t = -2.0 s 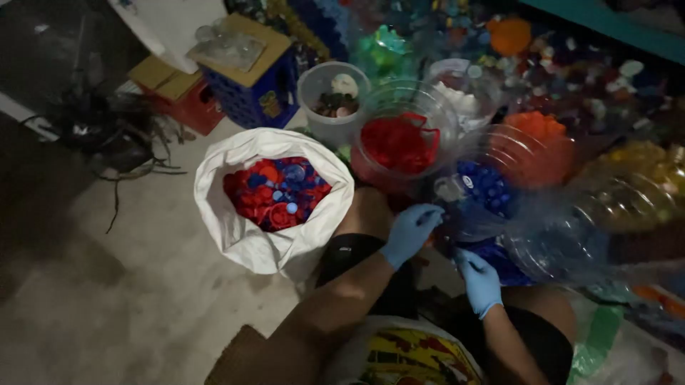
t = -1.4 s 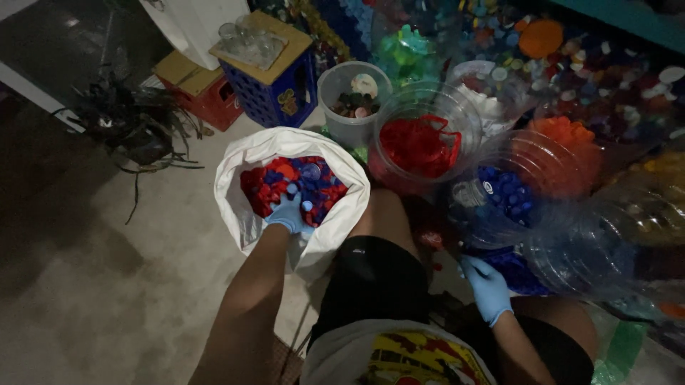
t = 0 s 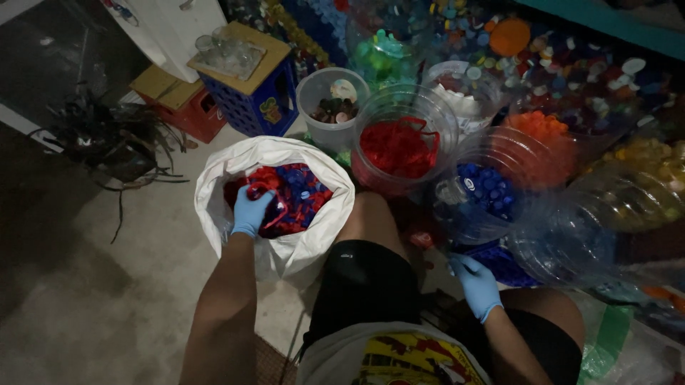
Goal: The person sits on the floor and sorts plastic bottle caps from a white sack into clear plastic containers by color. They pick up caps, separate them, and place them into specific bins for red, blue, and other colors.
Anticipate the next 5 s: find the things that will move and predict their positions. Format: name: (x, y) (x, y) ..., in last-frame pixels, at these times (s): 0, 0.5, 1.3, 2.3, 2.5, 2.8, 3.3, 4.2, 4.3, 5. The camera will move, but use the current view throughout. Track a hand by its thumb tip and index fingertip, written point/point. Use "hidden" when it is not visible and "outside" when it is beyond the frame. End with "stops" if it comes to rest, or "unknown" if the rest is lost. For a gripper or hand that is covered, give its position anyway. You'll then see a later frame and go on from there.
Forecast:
red plastic bottle handle: (270, 205) (300, 212) (430, 245) (428, 240) (426, 241) (431, 245) (425, 253) (435, 250) stops
handful of red and blue bottle caps: (260, 191) (310, 195) (446, 238) (443, 234) (441, 235) (446, 240) (434, 245) (450, 245) (450, 244) (456, 244)
small dark hand tool: (452, 263) (465, 269) hidden hidden hidden hidden hidden (481, 274) (471, 264) hidden
red bottle cap: hidden hidden hidden (463, 250) (468, 240) (461, 164) (427, 135) hidden hidden hidden
left hand: (271, 194)/(256, 188) (305, 189)/(330, 186) (437, 218)/(448, 226) (444, 230)/(450, 222) (430, 221)/(441, 223) (434, 225)/(449, 228) (460, 278)/(448, 272) (456, 235)/(461, 239) (451, 228)/(460, 229) (458, 226)/(458, 230)
right hand: (455, 263)/(447, 260) (452, 262)/(453, 258) (455, 266)/(464, 248) (468, 254)/(471, 241) (471, 245)/(474, 230) (453, 160)/(455, 162) (424, 131)/(426, 133) (472, 269)/(480, 254) (463, 263)/(475, 247) (451, 263)/(465, 245)

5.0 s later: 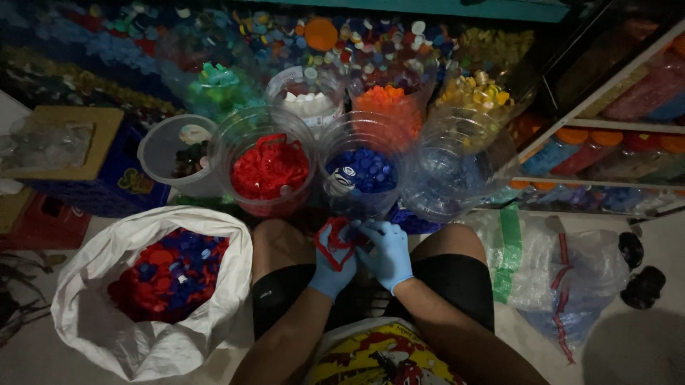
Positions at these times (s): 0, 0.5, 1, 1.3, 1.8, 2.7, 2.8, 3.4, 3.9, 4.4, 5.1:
red plastic bottle handle: (335, 246) (330, 246) (335, 247) (338, 251) (334, 249) (339, 241) (339, 240) (339, 243) (341, 242) (342, 241) (362, 222)
small dark hand tool: hidden hidden hidden hidden (326, 192) hidden hidden (383, 198) (383, 199) (384, 200) hidden
red bottle cap: hidden (367, 229) (287, 165) (278, 159) hidden hidden hidden hidden hidden hidden hidden
left hand: (340, 218)/(342, 221) (324, 222)/(341, 216) (322, 232)/(335, 235) (332, 230)/(341, 235) (337, 216)/(347, 218) (346, 216)/(353, 215) (343, 215)/(349, 215) (349, 221)/(357, 216) (340, 218)/(356, 215) (343, 219)/(361, 216) (348, 220)/(354, 222)
right hand: (357, 250)/(360, 229) (362, 238)/(366, 221) (286, 172)/(284, 156) (270, 160)/(271, 145) (312, 186)/(313, 177) (364, 245)/(362, 224) (363, 244)/(362, 223) (370, 197)/(374, 174) (368, 145)/(376, 130) (367, 200)/(373, 180) (380, 233)/(375, 230)

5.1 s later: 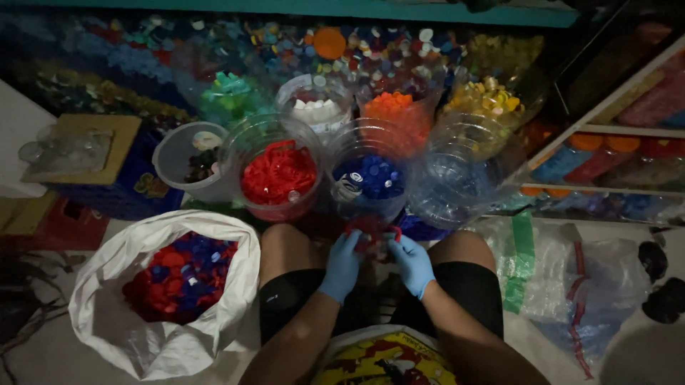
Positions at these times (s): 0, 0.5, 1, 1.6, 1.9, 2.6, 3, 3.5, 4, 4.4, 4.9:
red plastic bottle handle: (369, 232) (348, 220) (276, 147) (279, 164) (290, 157) stops
handful of red and blue bottle caps: hidden hidden hidden hidden hidden hidden hidden (160, 278) (161, 285) (222, 268) (353, 258)
left hand: (354, 230)/(360, 232) (357, 238)/(365, 238) (362, 239)/(371, 244) (357, 237)/(368, 241) (339, 237)/(346, 233) (195, 296)/(164, 288) (189, 289)/(164, 271) (168, 286)/(158, 279) (157, 280)/(149, 273) (218, 259)/(211, 249) (349, 238)/(351, 236)
right hand: (386, 244)/(382, 241) (362, 233)/(359, 223) (273, 160)/(281, 156) (279, 168)/(285, 157) (311, 217)/(306, 204) (360, 274)/(354, 268) (358, 269)/(354, 264) (355, 267)/(353, 262) (364, 267)/(359, 263) (366, 263)/(362, 260) (369, 267)/(374, 249)

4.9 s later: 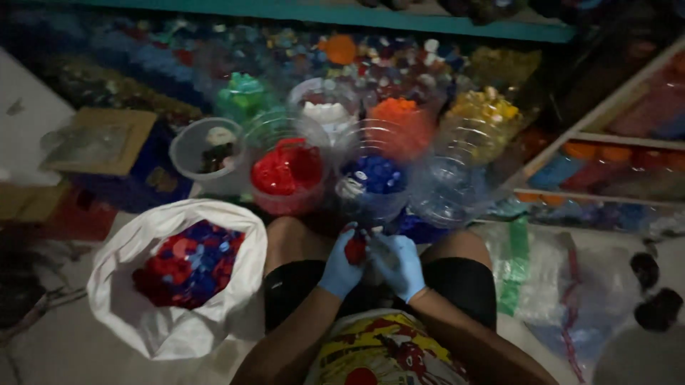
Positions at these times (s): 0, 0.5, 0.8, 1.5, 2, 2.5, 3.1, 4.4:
red bottle cap: hidden hidden hidden (312, 156) (287, 135) hidden hidden hidden
left hand: (352, 228)/(354, 227) (362, 232)/(366, 231) (359, 229)/(364, 228) (358, 234)/(363, 228) (381, 252)/(384, 247) (360, 230)/(365, 231) stops
right hand: (371, 255)/(375, 237) (359, 266)/(359, 251) (362, 256)/(360, 247) (316, 165)/(309, 148) (285, 138)/(279, 127) (335, 172)/(334, 162) (372, 259)/(366, 239) (359, 226)/(358, 216)

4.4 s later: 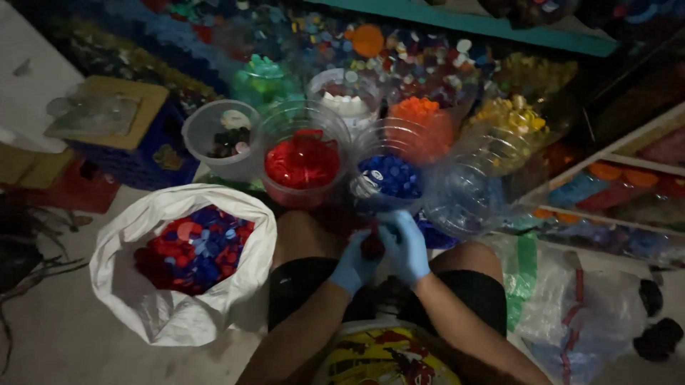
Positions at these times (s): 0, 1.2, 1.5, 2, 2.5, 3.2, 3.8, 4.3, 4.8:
small dark hand tool: hidden (381, 196) (413, 255) hidden hidden hidden (389, 216) (371, 189) (353, 161)
red bottle cap: hidden hidden hidden hidden hidden hidden (379, 207) (318, 146) hidden
left hand: (369, 227)/(372, 229) (373, 230)/(377, 233) (375, 224)/(379, 222) (378, 225)/(382, 225) (379, 226)/(382, 227) (375, 226)/(381, 227) (375, 229)/(380, 226) (390, 248)/(386, 228) (377, 236)/(381, 228)
right hand: (376, 227)/(376, 216) (368, 190)/(368, 178) (397, 245)/(395, 234) (390, 254)/(390, 238) (387, 251)/(386, 239) (384, 250)/(382, 233) (375, 215)/(377, 196) (312, 150)/(311, 135) (339, 163)/(340, 147)

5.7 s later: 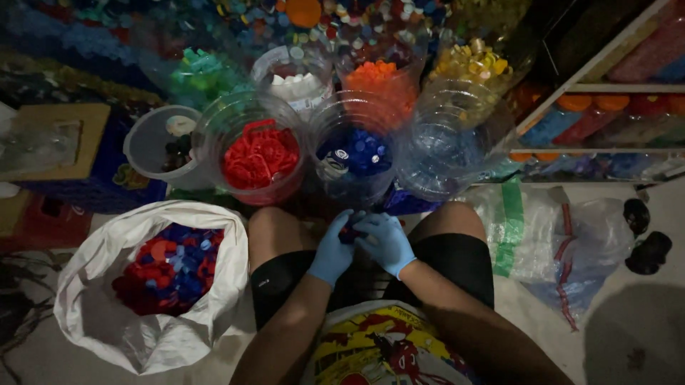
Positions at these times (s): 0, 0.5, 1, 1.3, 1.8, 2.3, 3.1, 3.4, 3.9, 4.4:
red bottle cap: hidden hidden (351, 217) (314, 183) (264, 141) hidden hidden hidden hidden hidden
blue bottle cap: hidden hidden hidden hidden hidden hidden hidden hidden (355, 232) (362, 129)
left hand: (346, 214)/(352, 211) (344, 209)/(349, 211) (341, 211)/(349, 209) (349, 212)/(354, 214) (349, 238)/(344, 215) (345, 217)/(350, 212) (330, 208)/(348, 210) (331, 208)/(347, 210) (341, 210)/(351, 211) (333, 213)/(348, 210)
right hand: (357, 239)/(355, 228) (359, 242)/(359, 232) (356, 225)/(357, 216) (312, 187)/(312, 180) (253, 143)/(252, 134) (284, 154)/(291, 146) (342, 250)/(342, 229) (341, 248)/(344, 231) (350, 239)/(352, 219) (353, 134)/(356, 118)

